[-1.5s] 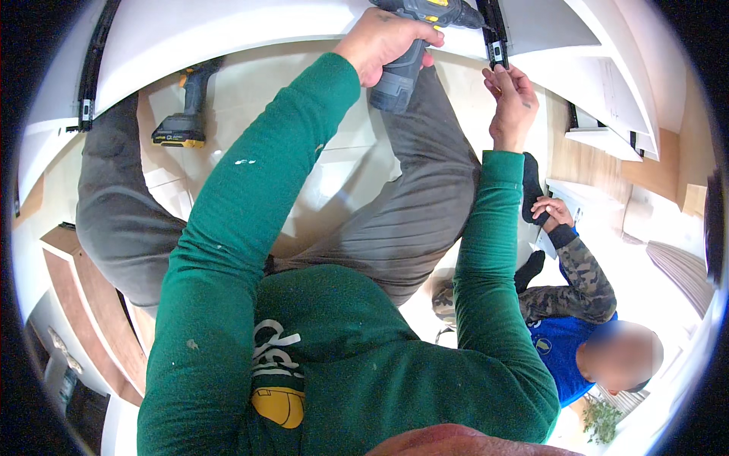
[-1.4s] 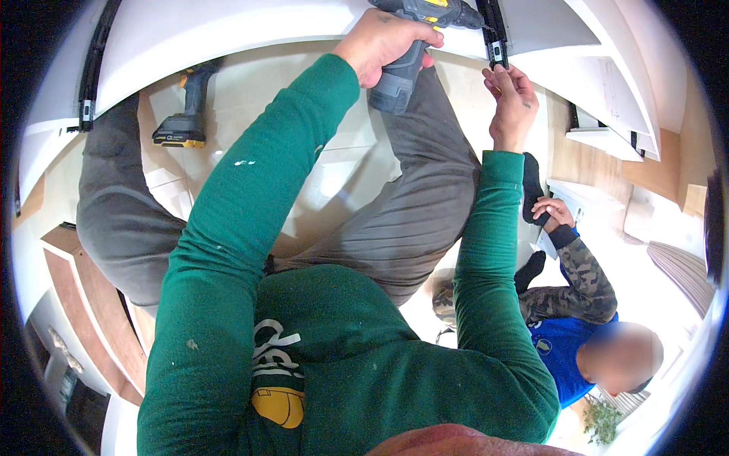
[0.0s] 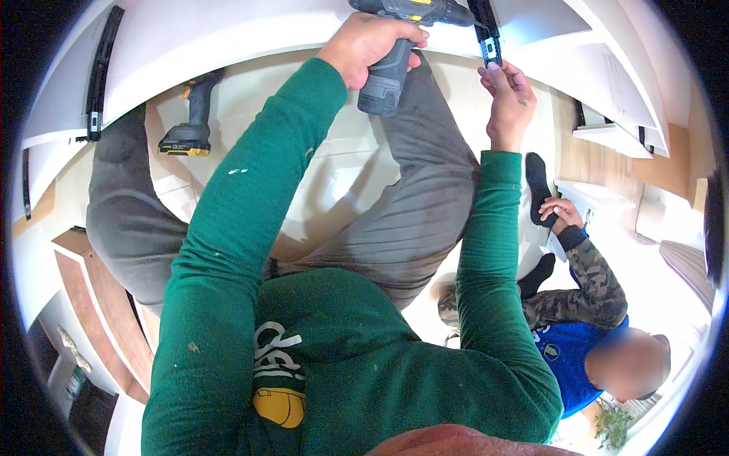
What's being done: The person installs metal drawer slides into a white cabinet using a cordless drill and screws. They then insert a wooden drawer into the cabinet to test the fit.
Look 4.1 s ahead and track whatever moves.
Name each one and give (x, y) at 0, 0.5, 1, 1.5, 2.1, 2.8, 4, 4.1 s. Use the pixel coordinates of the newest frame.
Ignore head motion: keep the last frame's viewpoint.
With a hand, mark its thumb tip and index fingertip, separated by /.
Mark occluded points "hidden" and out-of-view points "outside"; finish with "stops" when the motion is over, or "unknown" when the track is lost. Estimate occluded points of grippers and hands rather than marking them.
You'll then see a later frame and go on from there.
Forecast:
grey and yellow cordless drill: (398, 43) (384, 42) (354, 19) outside outside outside stops
black metal drawer slide: (484, 25) (485, 23) (487, 13) (489, 5) outside outside (472, 9) (473, 10)
left hand: (425, 36)/(422, 40) (410, 33)/(408, 36) (378, 2)/(381, 5) outside outside outside outside outside
right hand: (494, 65)/(495, 60) (494, 67)/(497, 63) outside outside outside outside outside outside

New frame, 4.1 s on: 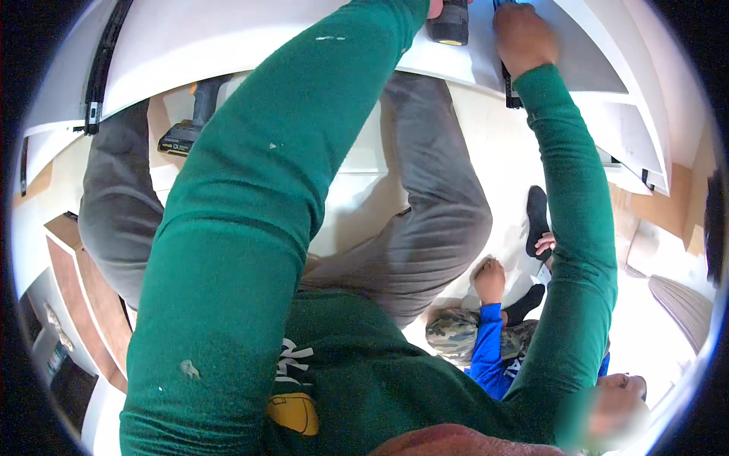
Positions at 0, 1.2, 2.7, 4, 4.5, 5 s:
grey and yellow cordless drill: (450, 16) (277, 56) (300, 168) (218, 305) stops
black metal drawer slide: (502, 40) (487, 58) (330, 144) (253, 186) (255, 193) (253, 197)
left hand: outside (322, 16)/(338, 24) (309, 181)/(285, 192) (201, 159)/(216, 135) (195, 164)/(211, 134) (203, 171)/(217, 150)
right hand: (510, 21)/(517, 21) (504, 65)/(508, 42) (335, 133)/(346, 115) (263, 170)/(257, 140) (268, 167)/(251, 144) (266, 177)/(249, 153)

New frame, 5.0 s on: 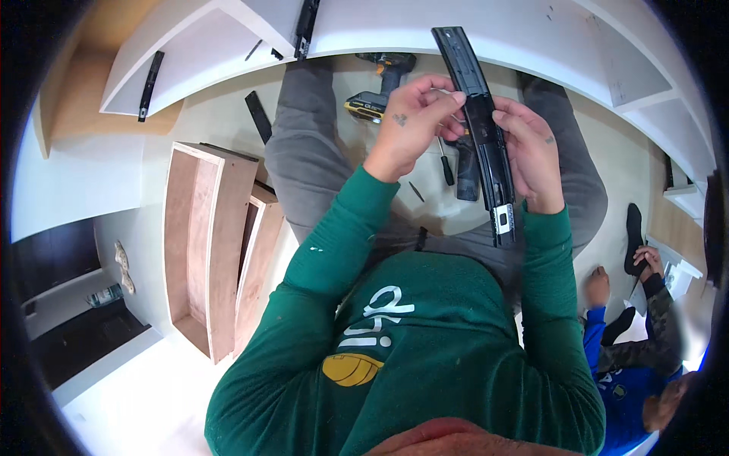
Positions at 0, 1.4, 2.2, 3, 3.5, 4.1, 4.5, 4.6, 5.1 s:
black metal drawer slide: (483, 128) (485, 135) (472, 125) (470, 130) (474, 129) (470, 132) stops
left hand: (460, 95)/(459, 92) (442, 63)/(445, 67) (460, 85)/(463, 88) (457, 89)/(458, 93) (461, 89)/(462, 88) (458, 85)/(456, 69) (459, 97)/(458, 62) (458, 98)/(456, 59) (453, 111)/(451, 56)
right hand: (498, 114)/(480, 101) (498, 114)/(484, 103) (470, 115)/(470, 121) (470, 117)/(466, 126) (472, 122)/(470, 132) (467, 130)/(469, 138) (467, 128)/(462, 135) stops

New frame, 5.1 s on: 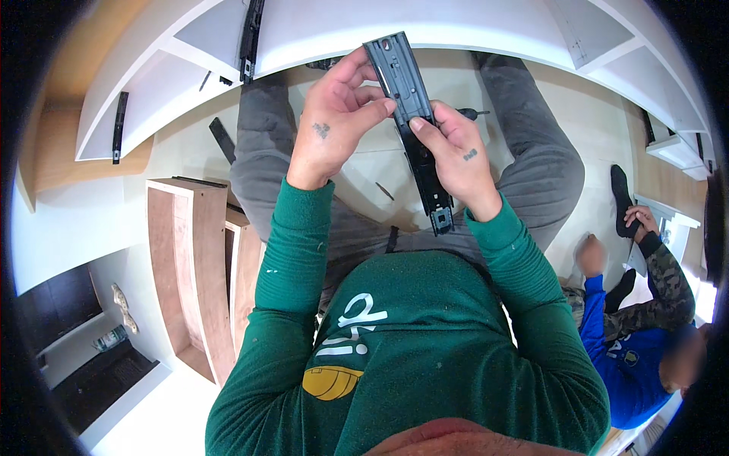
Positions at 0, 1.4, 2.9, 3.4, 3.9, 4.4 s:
black metal drawer slide: (416, 125) (620, 207) (568, 237) (585, 227) stops
black metal drawer slide with silver clip: (223, 139) (223, 139) (227, 141) (178, 153) (308, 89) (323, 79)
left hand: (392, 105)/(382, 50) (353, 114)/(350, 102) (219, 141)/(235, 132) (197, 161)/(219, 123) (293, 100)/(343, 82) (310, 91)/(371, 87)
right hand: (415, 121)/(408, 122) (602, 183)/(598, 169) (596, 194)/(597, 199) (485, 130)/(482, 103) (388, 181)/(381, 120) (390, 175)/(399, 120)

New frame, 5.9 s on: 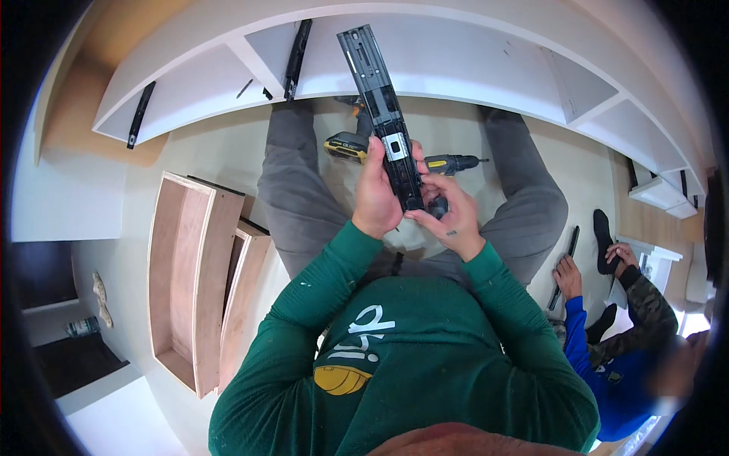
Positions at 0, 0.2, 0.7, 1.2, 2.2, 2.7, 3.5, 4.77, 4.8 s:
black metal drawer slide: (566, 264) (566, 264) (566, 264) (560, 264) (580, 229) (553, 208) (517, 214) (512, 221) (511, 221)
black metal drawer slide with silver clip: (385, 116) (386, 120) (373, 133) (426, 156) (466, 153) (448, 148) (420, 159) (411, 163) (411, 163)
left hand: (368, 137)/(414, 151) (367, 140)/(412, 153) (361, 146)/(393, 148) (407, 166)/(430, 181) (445, 162)/(465, 188) (425, 164)/(453, 192) (398, 174)/(430, 190) (390, 176)/(423, 188) unknown
right hand: (409, 216)/(423, 176) (407, 218)/(422, 177) (432, 211)/(447, 179) (566, 251)/(572, 255) (573, 222)/(584, 212) (553, 191)/(555, 176) (550, 178)/(516, 169) (539, 178)/(513, 179) (538, 178)/(512, 180)

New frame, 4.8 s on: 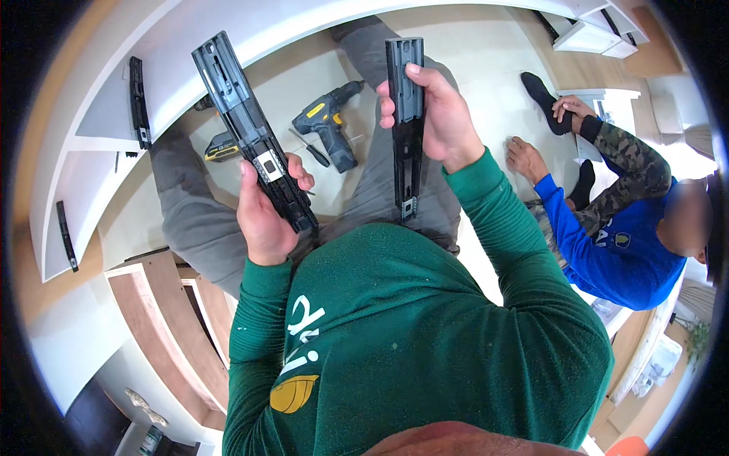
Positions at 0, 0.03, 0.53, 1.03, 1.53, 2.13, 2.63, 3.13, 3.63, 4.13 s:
black metal drawer slide: (408, 128) (408, 128) (401, 130) (402, 130) (401, 135) (400, 134) (400, 134) (394, 137) stops
right hand: (413, 66)/(384, 84) (412, 66)/(382, 85) (414, 69)/(371, 86) (411, 73)/(386, 82) (410, 77)/(385, 86) (406, 81)/(385, 92) (405, 81)/(383, 91) (402, 86)/(377, 88) (398, 93)/(373, 90) (398, 90)/(375, 89)

